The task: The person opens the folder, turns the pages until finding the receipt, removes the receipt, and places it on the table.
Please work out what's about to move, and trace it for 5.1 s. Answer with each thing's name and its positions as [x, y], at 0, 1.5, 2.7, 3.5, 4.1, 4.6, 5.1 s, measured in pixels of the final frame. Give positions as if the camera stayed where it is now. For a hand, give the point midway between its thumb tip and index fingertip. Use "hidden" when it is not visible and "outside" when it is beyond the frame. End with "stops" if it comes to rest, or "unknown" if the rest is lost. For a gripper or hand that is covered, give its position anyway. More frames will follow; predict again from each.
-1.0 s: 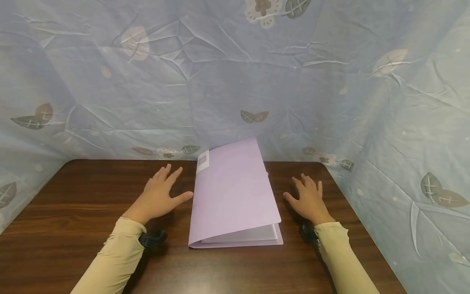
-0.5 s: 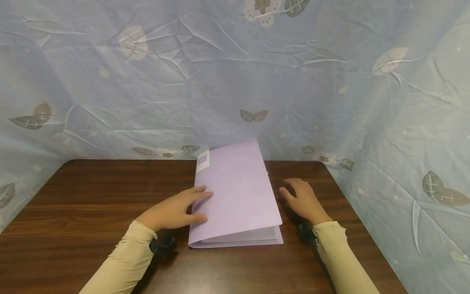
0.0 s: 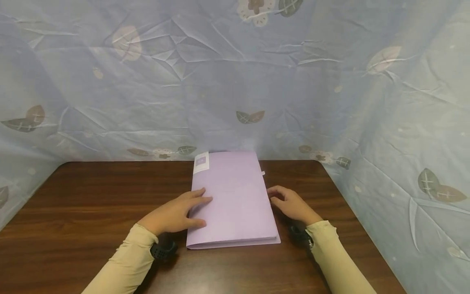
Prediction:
left hand: [208, 210] [244, 231] [258, 231] [269, 225] [264, 222] [248, 220] [243, 219]
right hand: [267, 195] [264, 200] [267, 204] stops

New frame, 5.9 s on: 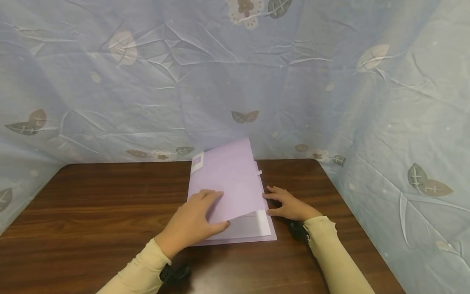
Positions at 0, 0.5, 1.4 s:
purple folder: [228, 194] [227, 196] [197, 195]
left hand: [225, 207] [222, 201] [172, 197]

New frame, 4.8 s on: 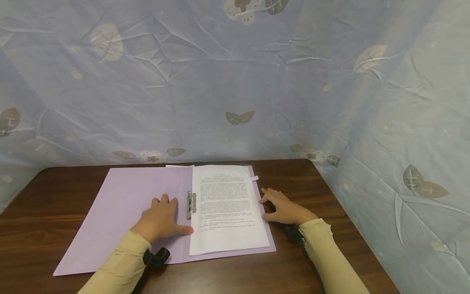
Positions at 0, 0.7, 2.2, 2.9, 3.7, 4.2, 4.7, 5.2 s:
right hand: [260, 210] [255, 175] [248, 167] [250, 181] [253, 188] [254, 197] stops

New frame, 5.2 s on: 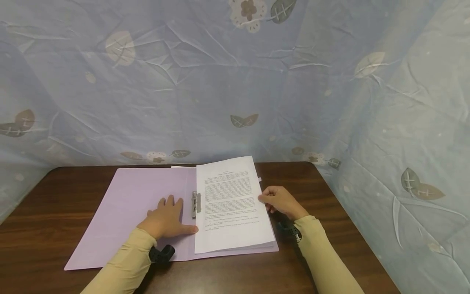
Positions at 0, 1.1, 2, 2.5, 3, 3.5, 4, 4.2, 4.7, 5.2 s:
purple folder: [183, 214] [183, 214] [206, 204] [214, 204] stops
white printed page: [231, 203] [231, 203] [251, 197] [258, 196] [258, 196] [259, 195] [258, 192] [255, 189] [234, 186] [203, 198]
left hand: [189, 214] [191, 214] [178, 208] stops
right hand: [259, 199] [257, 201] [276, 192] [282, 190] [283, 189] [285, 186] [283, 180] [278, 172] [240, 162] [196, 174]

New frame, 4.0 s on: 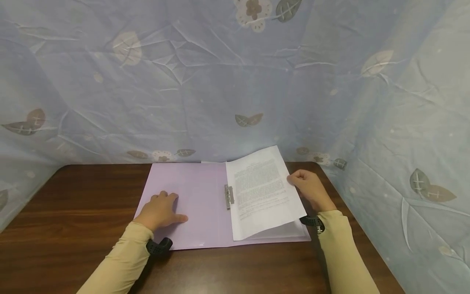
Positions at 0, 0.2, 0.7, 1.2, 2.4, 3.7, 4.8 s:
white printed page: [262, 191] [259, 189] [238, 185] [207, 197] [205, 203] stops
left hand: [181, 208] [182, 208] [181, 208] [181, 206] [175, 195] [178, 199] [185, 207]
right hand: [287, 180] [282, 172] [244, 161] [201, 173] [175, 200] [284, 189] [279, 197]

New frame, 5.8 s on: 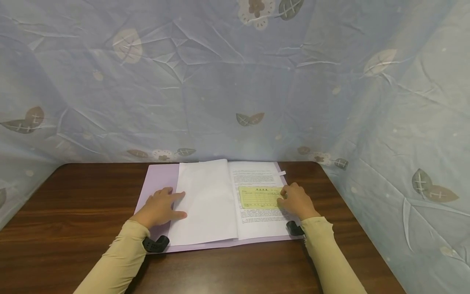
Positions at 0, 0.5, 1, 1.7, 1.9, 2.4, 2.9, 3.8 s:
yellow receipt: [264, 198] [261, 199] [261, 201] [261, 202] [261, 202] [261, 200] [263, 198] [279, 192]
right hand: [279, 198] [279, 196] [279, 196] [281, 198] [281, 197] [281, 191] [283, 186] [298, 176]

